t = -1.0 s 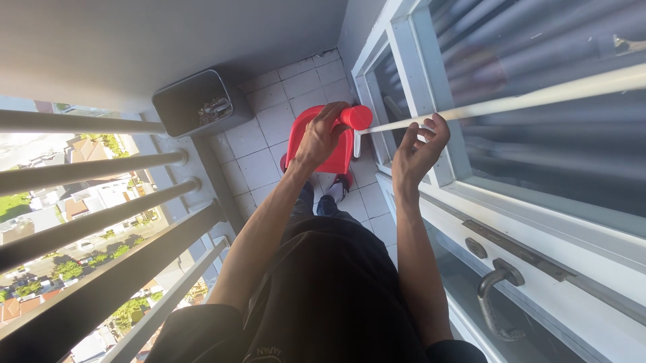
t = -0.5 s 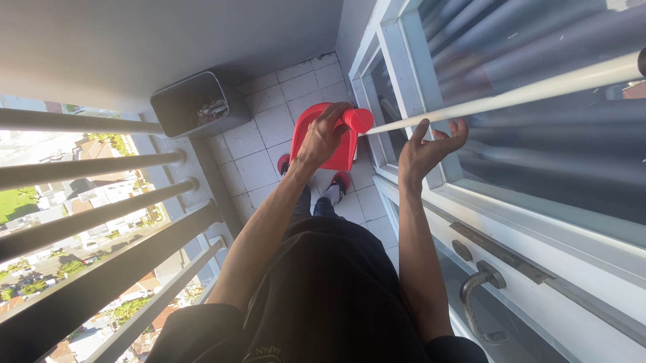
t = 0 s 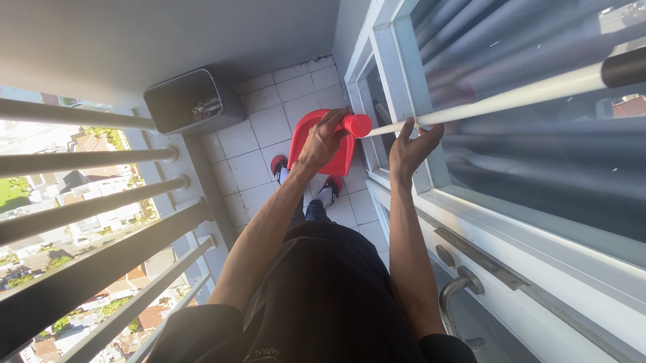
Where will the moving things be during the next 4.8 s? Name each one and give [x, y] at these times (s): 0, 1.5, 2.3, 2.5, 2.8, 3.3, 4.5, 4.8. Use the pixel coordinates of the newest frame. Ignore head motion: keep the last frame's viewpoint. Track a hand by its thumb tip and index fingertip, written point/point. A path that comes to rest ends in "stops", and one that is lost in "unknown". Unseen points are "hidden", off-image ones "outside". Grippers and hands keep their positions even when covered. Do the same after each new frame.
red long-handled dustpan: [338, 148] [259, 109] [246, 78] [243, 73] [244, 61] [262, 58] [283, 49] [288, 51]
white-handled broom: [424, 121] [331, 72] [311, 28] [306, 16] [295, 6] [288, 2] outside outside
left hand: [345, 133]/[349, 111] [253, 86]/[248, 67] [235, 52]/[228, 38] [230, 42]/[224, 30] [233, 30]/[224, 14] [257, 33]/[250, 16] [277, 26]/[272, 15] [285, 26]/[281, 17]
right hand: [409, 121]/[428, 116] [324, 82]/[323, 71] [301, 37]/[303, 31] [296, 24]/[297, 18] [288, 18]/[288, 12] [279, 14]/[281, 6] [274, 7]/[277, 7] [276, 4]/[278, 5]

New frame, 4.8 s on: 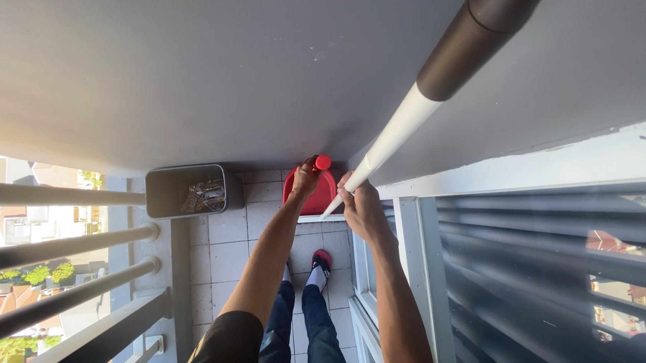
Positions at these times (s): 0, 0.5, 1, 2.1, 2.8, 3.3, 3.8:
red long-handled dustpan: [322, 189] [321, 182] [318, 182] [311, 179] [311, 181] [311, 190] [294, 234]
white-handled broom: [352, 184] [347, 165] [339, 153] [333, 157] [334, 161] [335, 176] [324, 207]
left hand: [324, 166]/[322, 157] [322, 168]/[321, 155] [323, 167]/[322, 157] [311, 170]/[303, 151] [323, 176]/[326, 170] [320, 187]/[318, 170] [292, 251]/[289, 230]
right hand: [339, 186]/[341, 186] [336, 168]/[339, 166] [329, 157]/[335, 145] [326, 163]/[330, 151] [325, 166]/[332, 151] [332, 183]/[352, 160] [312, 234]/[321, 202]

